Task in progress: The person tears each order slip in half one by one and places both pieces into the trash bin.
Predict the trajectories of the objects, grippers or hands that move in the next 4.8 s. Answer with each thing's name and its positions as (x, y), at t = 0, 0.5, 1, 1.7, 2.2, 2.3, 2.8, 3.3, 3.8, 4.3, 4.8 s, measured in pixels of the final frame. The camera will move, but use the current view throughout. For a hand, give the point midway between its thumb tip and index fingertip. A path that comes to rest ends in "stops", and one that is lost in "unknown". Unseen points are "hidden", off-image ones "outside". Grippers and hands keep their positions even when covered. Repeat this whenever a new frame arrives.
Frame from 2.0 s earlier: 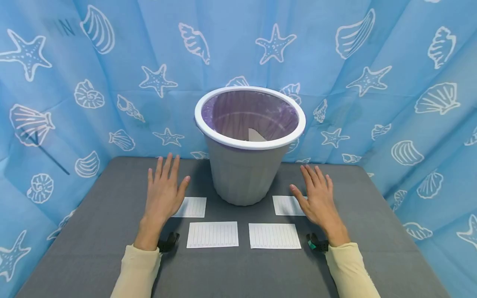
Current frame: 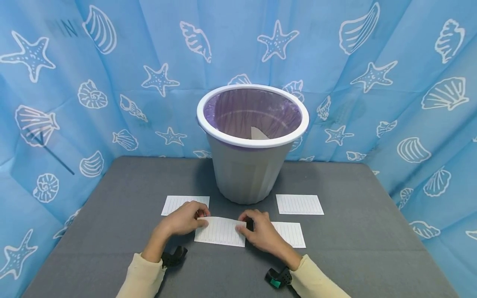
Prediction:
white lined order slip: (221, 232) (238, 208) (248, 198) (251, 193) (243, 200) (242, 201) (246, 207) (247, 211) (246, 211) (243, 211) (241, 209)
left hand: (213, 222) (225, 199) (233, 189) (238, 183) (243, 187) (244, 188) (249, 195) (252, 200) (251, 198) (249, 196) (248, 195)
right hand: (241, 226) (261, 201) (274, 191) (279, 185) (270, 191) (267, 191) (257, 197) (257, 200) stops

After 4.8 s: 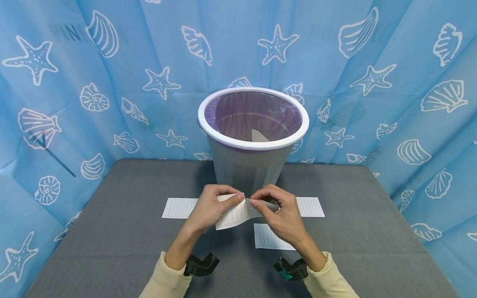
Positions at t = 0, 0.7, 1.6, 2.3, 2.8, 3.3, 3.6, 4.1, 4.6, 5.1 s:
white lined order slip: (242, 211) (236, 207) (224, 202) (193, 178) (183, 132) (214, 92) (231, 81) (241, 85) (244, 96) hidden
torn half of white slip: hidden hidden (267, 212) (296, 191) (332, 135) (313, 99) (291, 90) (271, 90) (269, 94) hidden
left hand: (249, 197) (244, 192) (234, 187) (204, 160) (195, 110) (227, 72) (246, 63) (261, 71) (261, 77) (260, 85)
right hand: (255, 202) (260, 200) (264, 200) (296, 176) (332, 113) (309, 79) (287, 72) (273, 73) (272, 78) (279, 85)

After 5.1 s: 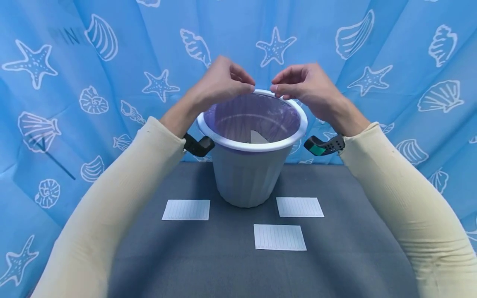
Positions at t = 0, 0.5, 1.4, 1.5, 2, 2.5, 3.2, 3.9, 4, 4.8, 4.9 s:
white lined order slip: (279, 238) (279, 238) (279, 238) (279, 238) (279, 238) (279, 238) (276, 236) (268, 233) (265, 231) (254, 214) (254, 212)
left hand: (258, 87) (242, 108) (232, 179) (233, 180) (248, 194) (265, 218) (263, 234) (263, 226) (264, 222) (259, 207) (257, 204)
right hand: (277, 87) (294, 110) (293, 187) (293, 190) (287, 202) (278, 220) (277, 228) (275, 225) (274, 223) (265, 208) (265, 206)

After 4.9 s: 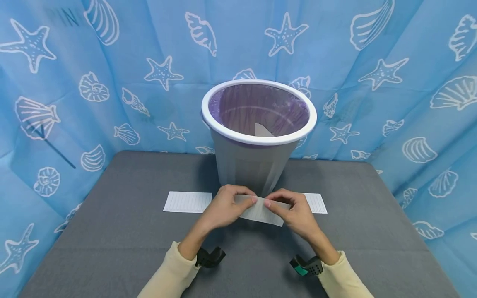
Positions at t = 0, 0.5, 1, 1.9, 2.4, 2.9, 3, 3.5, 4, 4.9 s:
white lined order slip: (261, 209) (255, 197) (255, 200) (255, 203) (253, 205) (251, 204) (251, 204) (246, 202) (239, 199) (229, 196)
left hand: (262, 200) (256, 190) (259, 192) (259, 191) (256, 192) (255, 191) (255, 190) (252, 187) (247, 184) (241, 179)
right hand: (270, 203) (265, 190) (264, 192) (262, 192) (260, 193) (259, 192) (260, 192) (263, 191) (270, 190) (289, 183)

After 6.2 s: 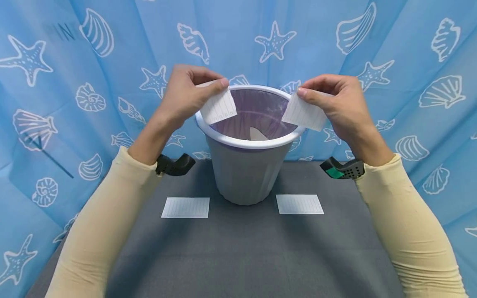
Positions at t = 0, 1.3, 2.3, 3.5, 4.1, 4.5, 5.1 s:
white lined order slip: (218, 103) (236, 84) (259, 137) hidden hidden hidden hidden
torn half of white slip: (306, 110) (272, 87) (260, 117) hidden hidden hidden hidden
left hand: (231, 84) (250, 64) (254, 72) (215, 120) (215, 167) (217, 174) (217, 183)
right hand: (303, 91) (269, 72) (265, 79) (298, 136) (293, 174) (290, 181) (284, 184)

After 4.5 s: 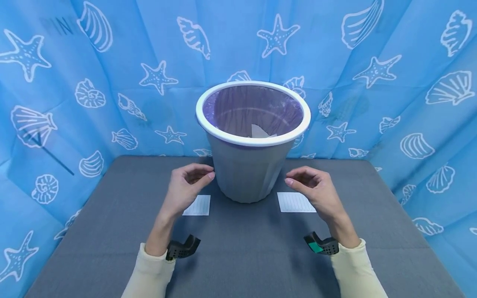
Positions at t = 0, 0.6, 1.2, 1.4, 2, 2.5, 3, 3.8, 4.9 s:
white lined order slip: (187, 205) (187, 205) (187, 205) (187, 205) (187, 205) (186, 205) (185, 206) (193, 206) (245, 194)
left hand: (218, 172) (218, 182) (187, 188) (184, 193) (185, 202) (185, 203) (186, 204) (197, 200) (240, 188)
right hand: (292, 180) (286, 183) (260, 200) (249, 208) (218, 215) (201, 200) (202, 202) (207, 201) (258, 188)

